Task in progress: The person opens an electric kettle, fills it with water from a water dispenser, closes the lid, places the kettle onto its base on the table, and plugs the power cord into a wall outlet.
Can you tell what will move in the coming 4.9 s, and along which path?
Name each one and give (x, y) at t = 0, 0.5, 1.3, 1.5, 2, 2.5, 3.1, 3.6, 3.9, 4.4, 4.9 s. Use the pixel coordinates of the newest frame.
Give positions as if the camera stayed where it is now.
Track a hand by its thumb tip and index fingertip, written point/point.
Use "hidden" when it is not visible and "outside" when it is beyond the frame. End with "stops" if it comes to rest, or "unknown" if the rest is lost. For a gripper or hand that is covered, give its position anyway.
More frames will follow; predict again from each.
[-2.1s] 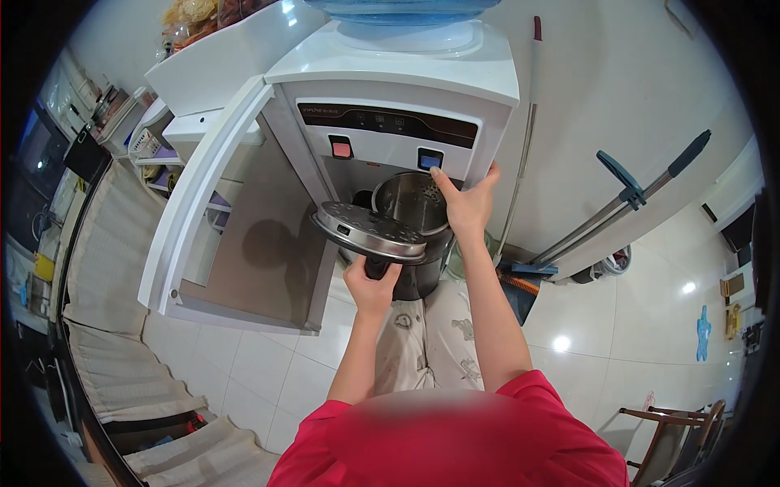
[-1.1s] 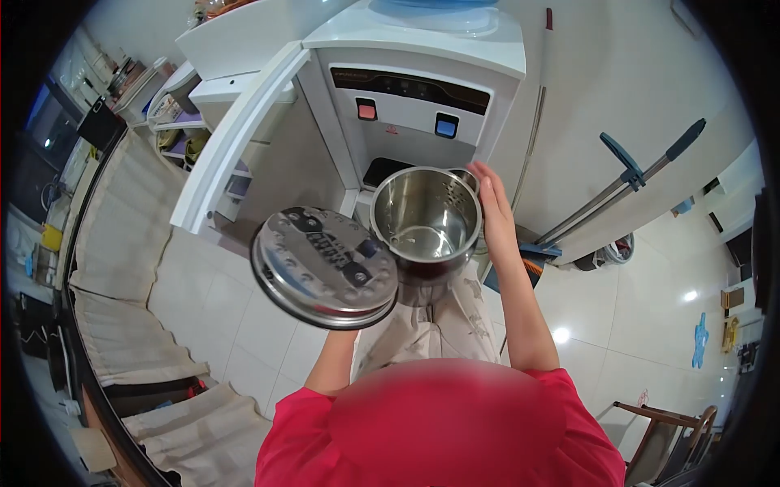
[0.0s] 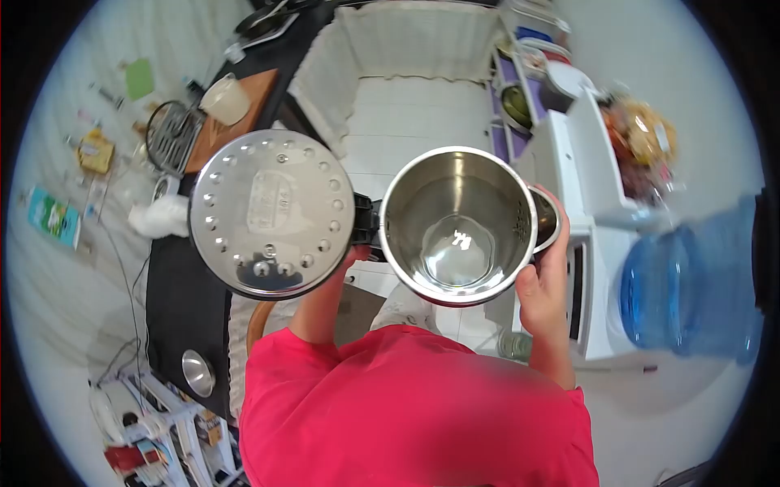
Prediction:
black electric kettle: (456, 228) (339, 154) (218, 238) (207, 261) (188, 284) (184, 295) (156, 297) (176, 297) stops
wooden chair with brown seat: (335, 317) (335, 317) (335, 317) (335, 317) (335, 317) (335, 317) (335, 317) (261, 354) (271, 391) (298, 438) outside
left hand: (360, 217)/(343, 189) (276, 212)/(258, 207) (222, 268)/(210, 289) (206, 281)/(203, 291) (192, 313)/(180, 303) (193, 311)/(191, 310) (201, 298)/(201, 325) (323, 285)/(346, 301) (324, 295)/(325, 279) (340, 336)/(347, 318) (322, 444)/(331, 435)
right hand: (520, 271)/(540, 190) (300, 85)/(300, 85) (156, 204)/(157, 217) (155, 238)/(157, 249) (148, 274)/(151, 286) (146, 289)/(150, 300) (124, 294)/(117, 301) (154, 320)/(149, 330) (251, 355)/(243, 358) (281, 414)/(282, 418) (244, 457)/(243, 458)

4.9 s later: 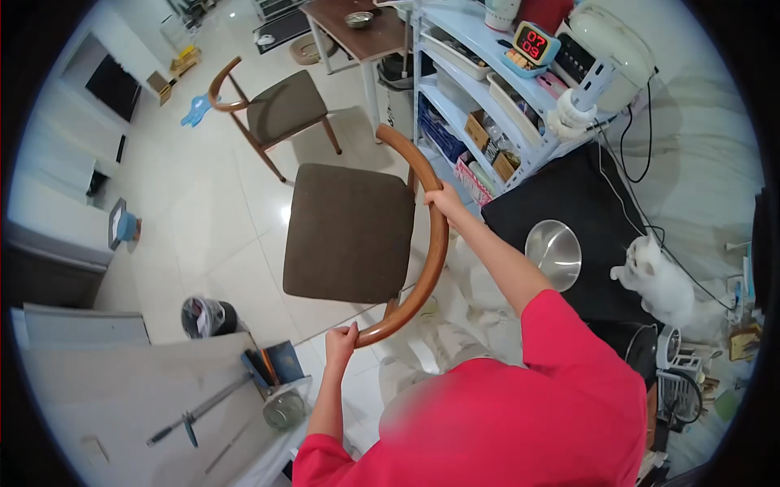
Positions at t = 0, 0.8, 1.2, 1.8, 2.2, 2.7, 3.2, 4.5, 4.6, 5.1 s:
black electric kettle: (625, 349) (625, 349) (625, 349) (623, 352) (624, 356) (626, 354) (659, 335) (646, 150) (641, 151) (622, 159)
wooden chair with brown seat: (356, 235) (394, 202) (396, 205) (377, 203) stops
stainless steel bowl: (553, 254) (553, 254) (553, 254) (545, 263) (552, 316) (563, 296) (572, 306) (582, 305) stops
left hand: (354, 321)/(355, 337) (369, 237)/(361, 248) (374, 247)/(364, 254) (522, 267)/(515, 269) (528, 324)/(521, 328) (546, 303)/(537, 307) (558, 302)/(549, 306) (570, 301)/(556, 305) stops
right hand: (424, 199)/(425, 186) (464, 177)/(470, 173) (485, 191)/(498, 169) (622, 397)/(612, 387) (633, 404)/(616, 403) (640, 399)/(625, 402) (683, 386)/(675, 381) (689, 177)/(678, 177) (685, 177)/(673, 178) (664, 177)/(654, 182)

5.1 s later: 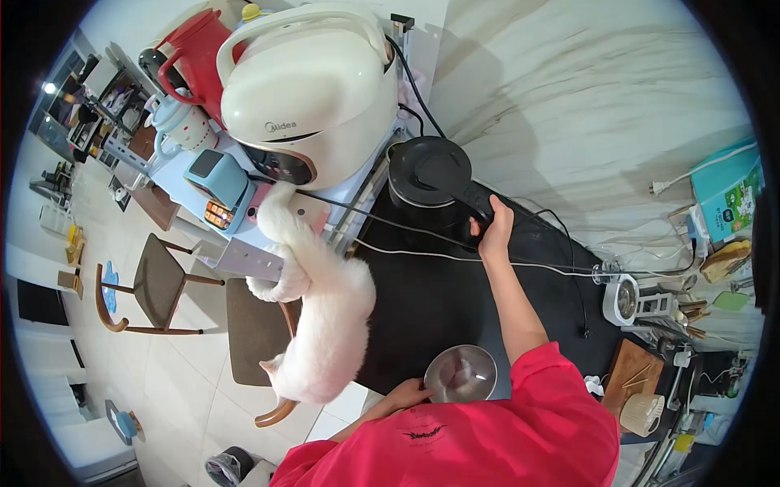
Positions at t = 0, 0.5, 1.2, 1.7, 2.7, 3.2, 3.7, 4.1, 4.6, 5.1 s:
black electric kettle: (430, 186) (456, 157) (452, 153) (454, 150) (457, 152) (455, 147) (462, 146) (457, 148) (462, 162) (466, 169)
stainless steel bowl: (461, 375) (461, 374) (462, 358) stops
left hand: (436, 391)/(429, 392) (436, 394)/(434, 392) (435, 402)/(430, 398) (445, 400)/(434, 392) (400, 167)/(398, 162) (392, 144)/(395, 151) (409, 156)/(412, 162) (410, 157)/(419, 158) (418, 168)/(426, 176) (413, 183)/(415, 192)
right hand: (496, 194)/(480, 213) (514, 179)/(497, 187) (507, 174)/(486, 182) (508, 177)/(482, 188) (508, 172)/(482, 194) (505, 174)/(484, 189) (513, 171)/(496, 183) (513, 158)/(496, 172) (521, 171)/(502, 188) (525, 168)/(514, 189)

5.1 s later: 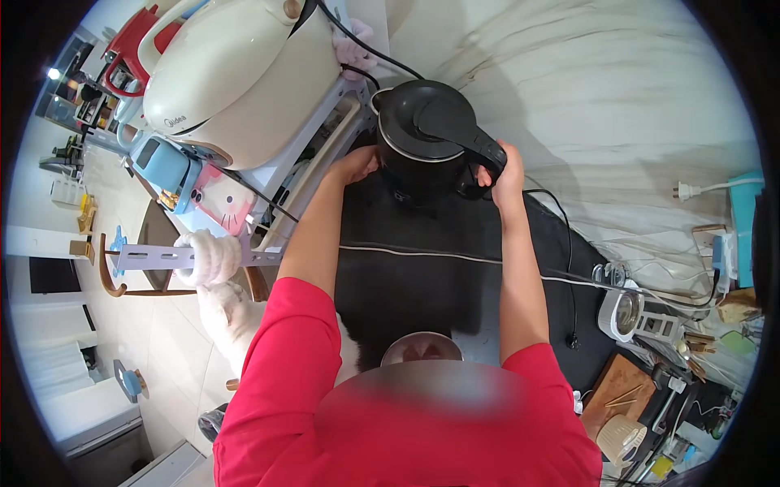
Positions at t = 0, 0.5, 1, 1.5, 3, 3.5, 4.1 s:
black electric kettle: (425, 138) (398, 128) (405, 139) stops
black power cord plug: (573, 341) (573, 341) (574, 347) (566, 340) (703, 260) (703, 247) (705, 250)
left hand: (380, 152)/(380, 162) (351, 157)/(356, 158) (356, 163)/(348, 156) (415, 253)/(406, 214) (345, 444)/(351, 403) (332, 441)/(339, 403) (271, 466)/(272, 433)
right hand: (502, 139)/(485, 165) (474, 115)/(456, 135) (578, 364)/(594, 356) (568, 353)/(580, 349) (704, 254)/(707, 263) (701, 248)/(691, 245) (694, 241)/(690, 236)

